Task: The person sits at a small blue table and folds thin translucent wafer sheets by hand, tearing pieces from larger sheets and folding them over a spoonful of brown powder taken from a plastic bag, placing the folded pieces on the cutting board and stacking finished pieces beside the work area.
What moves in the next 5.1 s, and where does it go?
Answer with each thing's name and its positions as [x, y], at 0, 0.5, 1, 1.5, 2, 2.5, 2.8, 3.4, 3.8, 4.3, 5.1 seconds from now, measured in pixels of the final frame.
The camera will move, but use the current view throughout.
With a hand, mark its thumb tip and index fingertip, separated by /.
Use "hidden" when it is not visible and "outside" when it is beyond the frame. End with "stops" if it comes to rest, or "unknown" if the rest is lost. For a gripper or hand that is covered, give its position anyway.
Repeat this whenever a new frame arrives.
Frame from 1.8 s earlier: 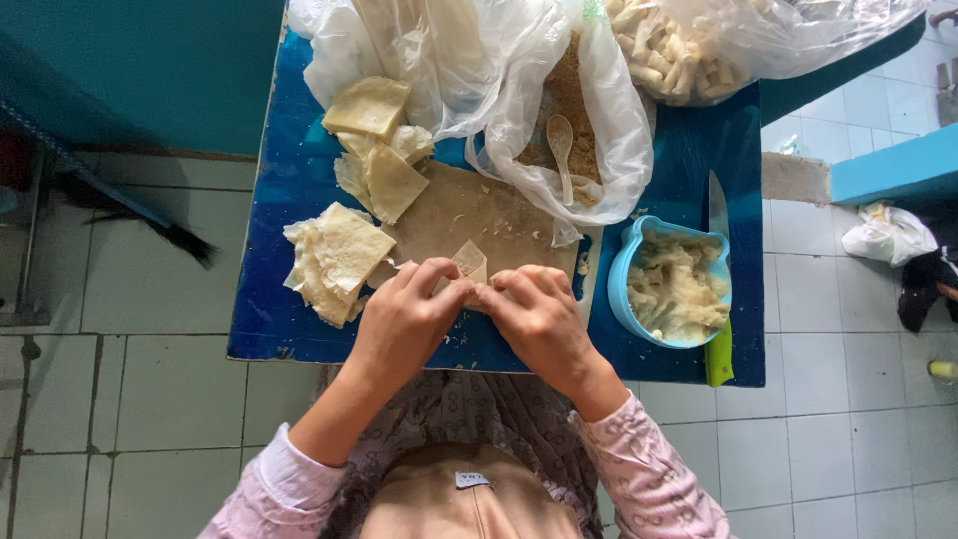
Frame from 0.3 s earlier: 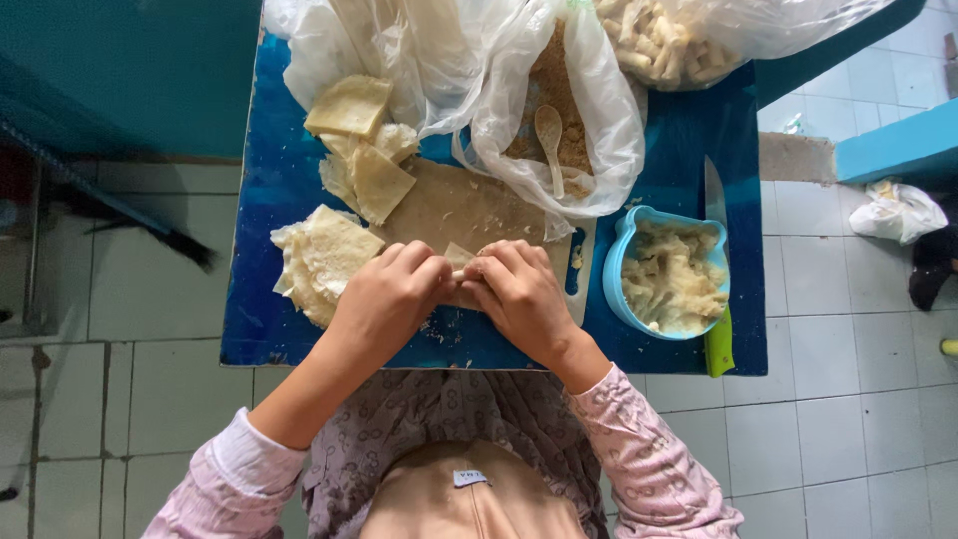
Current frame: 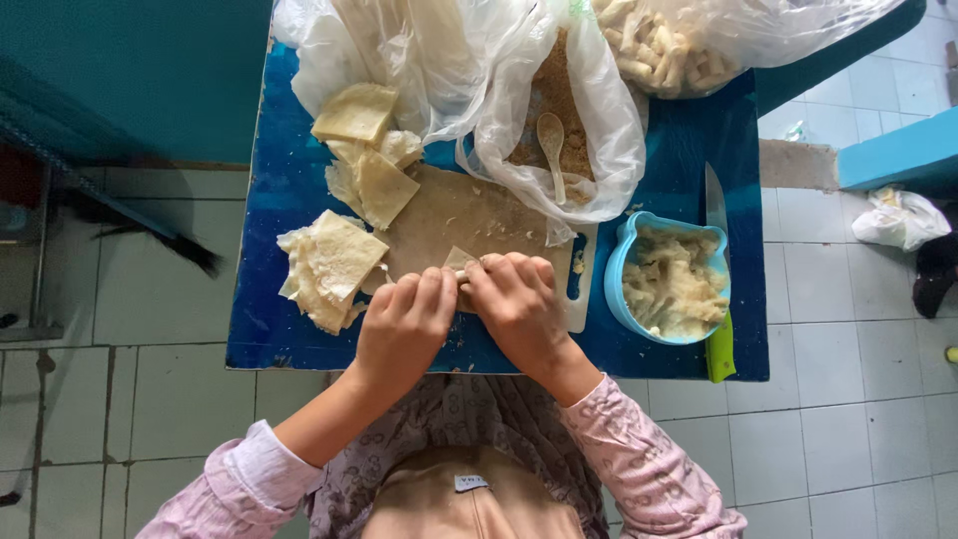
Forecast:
small rolled wafer wrapper: [460, 275] [456, 285] [462, 285] [455, 282] [446, 255] hidden hidden hidden hidden hidden hidden
square wafer sheet: [383, 190] [383, 190] [383, 190] [383, 190] [383, 190] [383, 190] [383, 190] [429, 183] [468, 219] [489, 219] [400, 279]
left hand: [437, 300]/[444, 266] [446, 297]/[441, 292] [455, 300]/[455, 269] [438, 310]/[443, 273] [360, 265]/[360, 206] [335, 240]/[298, 202] [307, 252]/[292, 217] [366, 242]/[358, 219] [448, 230]/[465, 205] [464, 224]/[495, 195] [397, 274]/[392, 255]
right hand: [472, 288]/[470, 263] [468, 295]/[471, 290] [469, 291]/[469, 285] [476, 298]/[467, 270] [455, 269]/[452, 251] [626, 101]/[634, 105] outside [440, 168]/[436, 166] [468, 248]/[463, 237] [502, 228]/[502, 226] [500, 281]/[488, 253]

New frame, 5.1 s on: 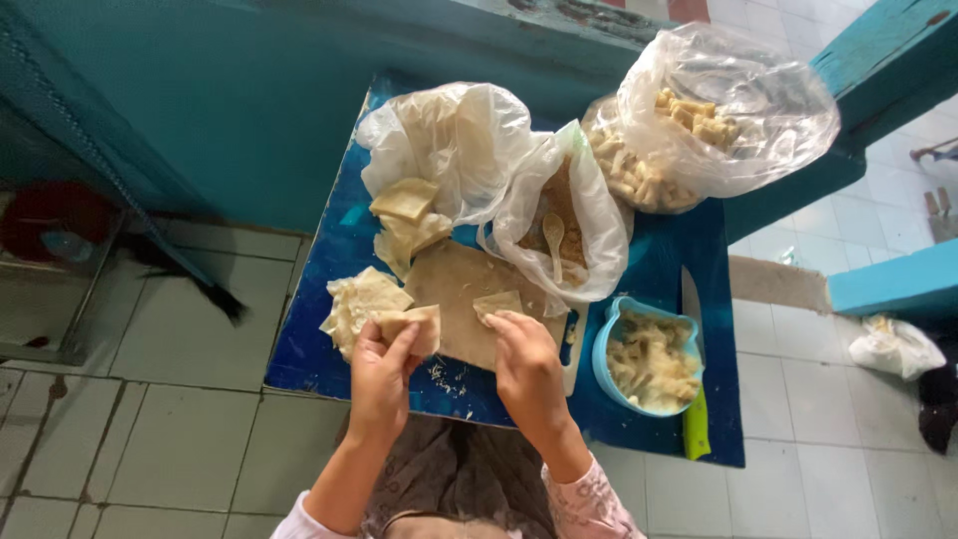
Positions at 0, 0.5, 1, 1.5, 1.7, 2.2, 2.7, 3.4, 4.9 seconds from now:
square wafer sheet: [413, 328] [461, 307] [445, 275] stops
thin wafer sheet: [498, 307] [496, 307] [494, 306] [455, 340] [451, 342] [447, 291] stops
ragged wafer sheet: hidden hidden hidden hidden hidden hidden [383, 301] [404, 285] [402, 331]
left hand: [411, 325]/[409, 308] [440, 315]/[438, 300] [433, 280]/[423, 253] [435, 334]/[452, 323] [437, 335]/[449, 319] [437, 297]/[430, 281] [332, 314]/[329, 305] [369, 330]/[363, 319] [392, 331]/[392, 317]
right hand: [498, 340]/[490, 314] [479, 308]/[479, 301] [492, 334]/[497, 328] [480, 348]/[483, 330] [467, 337]/[464, 330] [465, 285]/[466, 275] [463, 291]/[461, 282] [429, 281]/[425, 282] [411, 325]/[408, 325]

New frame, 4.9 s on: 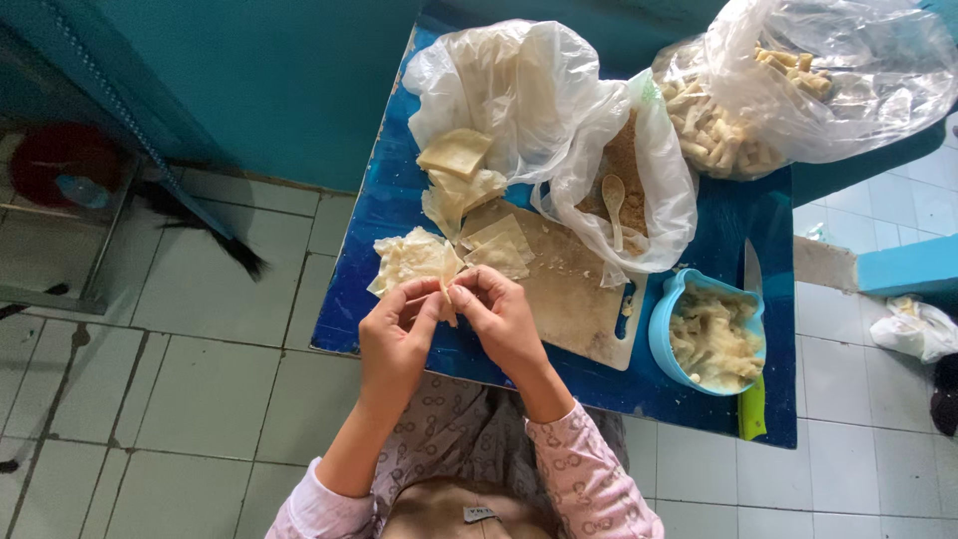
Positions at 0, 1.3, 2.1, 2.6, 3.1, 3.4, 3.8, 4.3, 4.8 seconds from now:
ragged wafer sheet: [446, 296] [432, 292] [422, 315] [499, 290] [500, 276] [506, 282] [501, 281] [491, 278] [485, 271]
left hand: [437, 297]/[436, 282] [397, 299]/[403, 294] [420, 325]/[411, 282] [469, 289]/[469, 269] [475, 274]/[472, 261] [472, 276]/[470, 264] [466, 275]/[462, 258] [475, 278]/[470, 263] [434, 257]/[438, 246]
right hand: [454, 290]/[450, 290] [471, 285]/[462, 283] [459, 322]/[449, 312] [514, 288]/[513, 275] [504, 279]/[511, 261] [581, 250]/[582, 248] [514, 276]/[516, 270] [493, 268]/[499, 261] [505, 252]/[506, 247]

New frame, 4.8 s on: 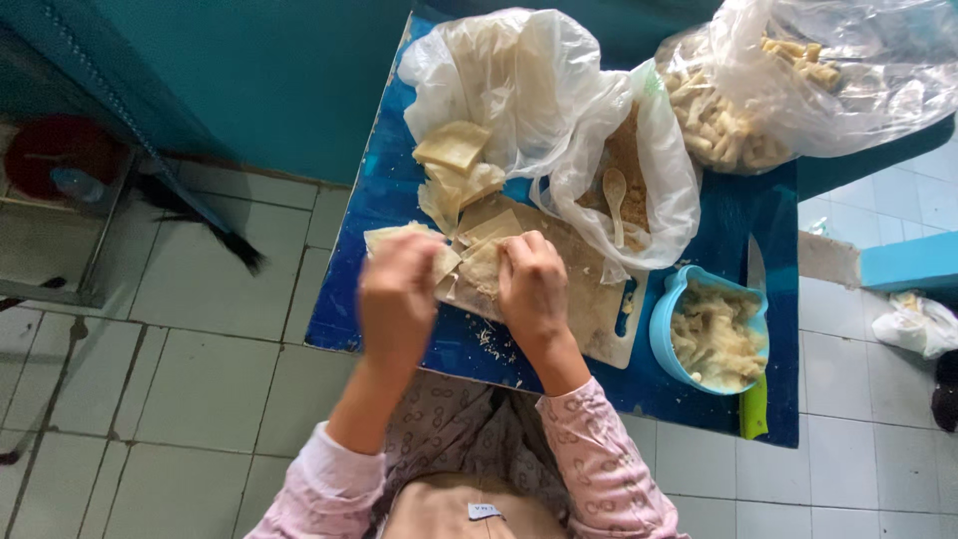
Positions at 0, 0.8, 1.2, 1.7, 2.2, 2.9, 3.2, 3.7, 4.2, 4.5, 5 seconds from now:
ragged wafer sheet: [482, 268] [497, 270] [506, 271] stops
translucent wafer sheet: hidden [416, 239] [421, 259] [421, 274] [349, 286] [566, 342] [568, 304] [583, 300] stops
small wafer sheet: hidden hidden hidden hidden hidden hidden hidden hidden [413, 252] [427, 256] [507, 326]
left hand: [431, 254]/[434, 242] [383, 280]/[381, 267] [415, 269]/[421, 261] [387, 278]/[394, 274] [309, 288]/[321, 283] [543, 330]/[537, 289] [540, 296]/[544, 264] [440, 292]/[431, 277] [375, 290]/[379, 274] [401, 272]/[408, 244] [497, 331]/[504, 310]
right hand: [503, 248]/[504, 243] [435, 237]/[436, 236] [434, 263]/[429, 263] [453, 255]/[445, 259] [458, 249]/[462, 241] [574, 335]/[583, 326] [583, 300]/[584, 287] [514, 286]/[515, 279] [428, 247]/[431, 247] [412, 318]/[412, 307] [531, 311]/[523, 305]

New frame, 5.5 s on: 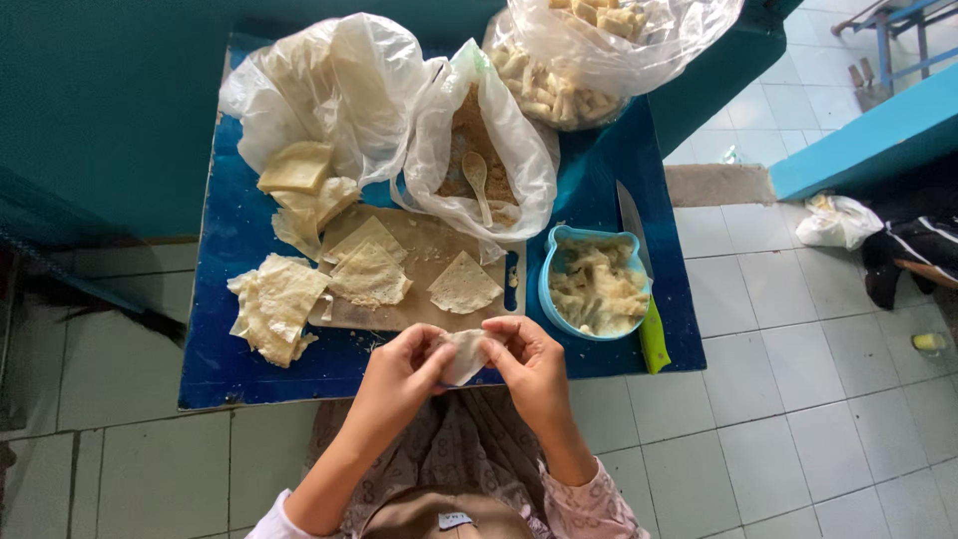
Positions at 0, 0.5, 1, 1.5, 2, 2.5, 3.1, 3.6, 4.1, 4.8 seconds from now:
small wafer sheet: [464, 356] [462, 304] stops
small cream plastic spoon: [477, 181] [477, 181] [477, 181] [477, 181] [477, 181] [477, 181] [477, 181] [466, 173] [470, 151] [468, 149]
left hand: [451, 350]/[449, 341] [456, 295]/[442, 287] [442, 310]/[437, 290] [440, 313]/[444, 291] [435, 319]/[447, 292] [441, 312]/[440, 298] [436, 285]/[421, 275] [442, 289]/[421, 279] [436, 290]/[428, 284] [439, 295]/[425, 295]
right hand: [487, 339]/[485, 324] [488, 293]/[489, 273] [584, 346]/[580, 326] [515, 306]/[483, 267] [506, 274]/[477, 238] [517, 262]/[489, 213] [569, 384]/[565, 350] [482, 202]/[492, 202] [488, 155]/[488, 150] [496, 142]/[488, 144]

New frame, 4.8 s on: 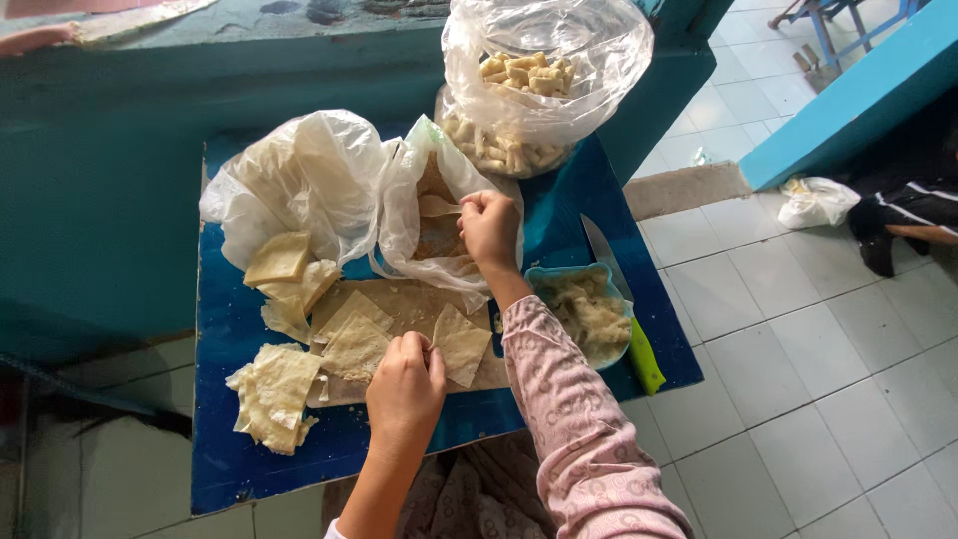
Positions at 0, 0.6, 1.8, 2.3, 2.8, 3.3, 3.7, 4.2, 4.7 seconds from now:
small cream plastic spoon: [442, 207] [477, 238] [454, 240] stops
left hand: [436, 351]/[423, 354] [439, 351]/[429, 351] [456, 349]/[450, 349] [453, 351]/[444, 346] [453, 349]/[446, 343] [456, 387]/[449, 348] [458, 393]/[446, 349] [451, 348]/[446, 340] [450, 346]/[441, 341]
right hand: [466, 196]/[459, 198] [522, 239]/[513, 238] [477, 291]/[464, 257] [484, 335]/[489, 321] [472, 335]/[476, 292] [484, 352]/[475, 336] [486, 361]/[474, 345] [478, 348]/[472, 342] [466, 340]/[472, 333]

